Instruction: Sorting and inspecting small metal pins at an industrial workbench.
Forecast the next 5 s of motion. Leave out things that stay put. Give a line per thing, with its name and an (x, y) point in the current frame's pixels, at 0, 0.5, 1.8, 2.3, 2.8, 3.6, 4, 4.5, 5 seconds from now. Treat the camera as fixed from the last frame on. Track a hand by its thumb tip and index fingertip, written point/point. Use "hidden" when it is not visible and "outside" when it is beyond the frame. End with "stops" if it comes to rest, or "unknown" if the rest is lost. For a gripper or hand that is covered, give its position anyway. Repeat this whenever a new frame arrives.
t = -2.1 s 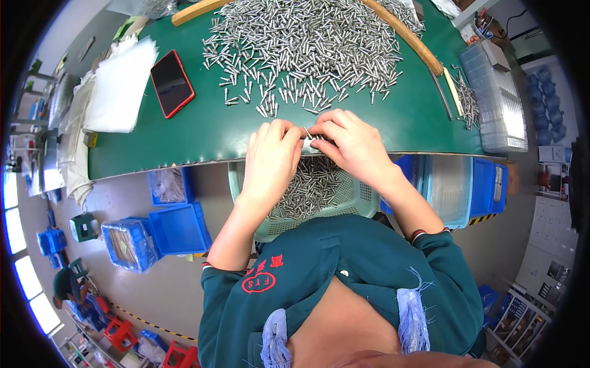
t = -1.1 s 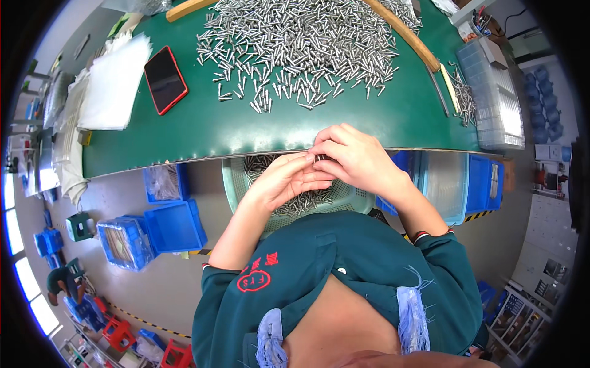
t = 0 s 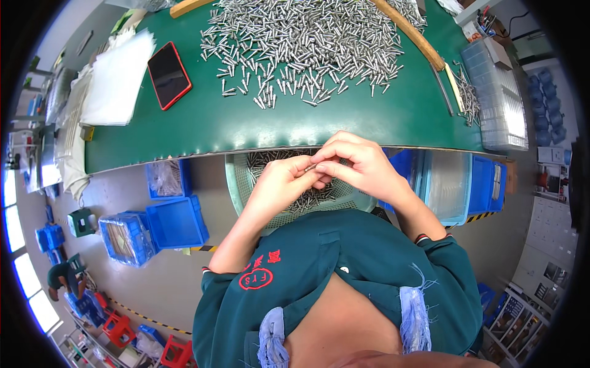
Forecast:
bunch of small metal pins: (312, 167) (315, 164) (299, 164) hidden hidden hidden hidden hidden hidden
left hand: (320, 170)/(325, 168) (319, 169)/(327, 172) (302, 167)/(310, 161) (299, 165)/(303, 149) (249, 137)/(249, 120) (302, 128)/(303, 109) (299, 128)/(301, 119) (303, 133)/(304, 123) (299, 132)/(297, 119)
right hand: (323, 166)/(316, 159) (325, 165)/(315, 158) (317, 166)/(315, 158) (336, 112)/(337, 109) (392, 21)/(392, 8) (325, 129)/(323, 113) (320, 134)/(324, 127) (330, 128)/(336, 124) (322, 132)/(323, 123)

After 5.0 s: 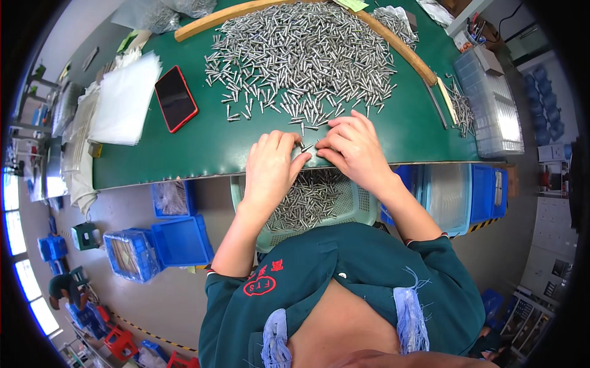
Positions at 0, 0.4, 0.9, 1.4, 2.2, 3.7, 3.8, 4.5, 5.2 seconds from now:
bunch of small metal pins: (307, 147) (319, 151) (319, 151) (320, 153) (328, 176) (333, 180) (332, 180) hidden hidden
bunch of small metal pins: hidden hidden hidden hidden hidden hidden hidden (320, 124) (308, 139)
left hand: (301, 154)/(298, 142) (300, 147)/(304, 137) (306, 159)/(301, 154) (309, 161)/(307, 154) (328, 177)/(337, 179) (306, 187)/(314, 180) (301, 182)/(309, 175) (315, 137)/(313, 129) (303, 143)/(301, 132)
right hand: (322, 153)/(323, 144) (330, 163)/(329, 146) (326, 161)/(323, 141) (322, 162)/(322, 145) (333, 187)/(324, 169) (335, 169)/(325, 176) (334, 168)/(323, 177) (331, 130)/(331, 122) (321, 147)/(324, 139)

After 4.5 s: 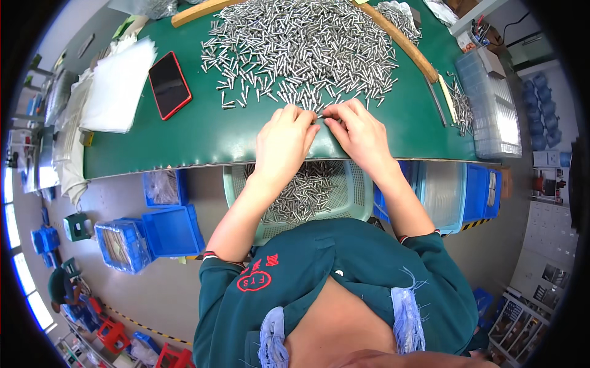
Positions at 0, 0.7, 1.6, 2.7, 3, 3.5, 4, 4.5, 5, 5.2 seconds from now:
bunch of small metal pins: (318, 115) (304, 130) (313, 136) (310, 164) (309, 171) (306, 170) (307, 170) (307, 172) (320, 181) (320, 178)
left hand: (312, 128)/(311, 120) (300, 133)/(297, 123) (304, 146)/(301, 140) (307, 167)/(322, 167) (309, 170)/(318, 168) (308, 173)/(317, 170) (310, 174)/(318, 173) (312, 176)/(318, 172) (312, 196)/(315, 185) (297, 179)/(304, 171)
right hand: (329, 122)/(329, 113) (318, 138)/(321, 130) (310, 147)/(313, 130) (316, 175)/(312, 163) (314, 182)/(308, 164) (319, 169)/(311, 164) (320, 171)/(313, 166) (319, 172)/(314, 165) (321, 169)/(313, 174) (320, 164)/(309, 171)

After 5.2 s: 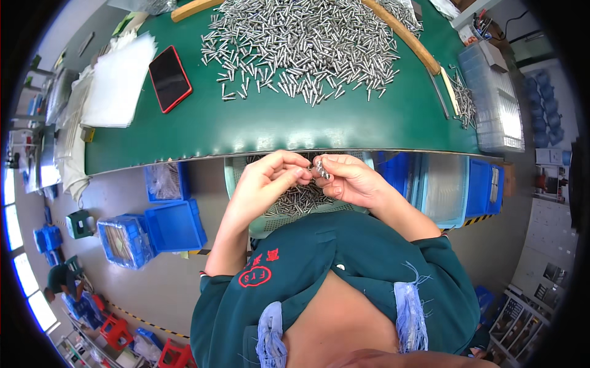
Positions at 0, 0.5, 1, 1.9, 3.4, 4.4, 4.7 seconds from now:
bunch of small metal pins: hidden hidden (312, 118) (302, 129) hidden (313, 162) (309, 167)
left hand: (298, 170)/(305, 163) (294, 130)/(299, 115) (313, 129)/(307, 112) (287, 136)/(286, 128) (317, 155)/(331, 157) (320, 167)/(326, 168) (321, 169)/(328, 170)
right hand: (322, 156)/(311, 163) (333, 124)/(332, 114) (324, 128)/(326, 114) (311, 137)/(312, 128) (321, 173)/(315, 155) (320, 173)/(308, 152) (322, 170)/(311, 158)

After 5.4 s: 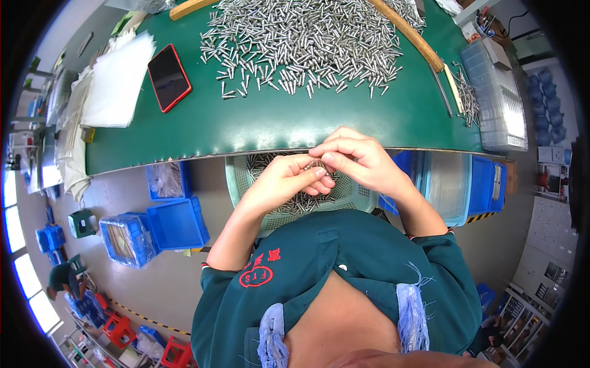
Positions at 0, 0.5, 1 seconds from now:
right hand: (327, 157)/(315, 153) (324, 173)/(316, 163) (320, 162)/(314, 162)

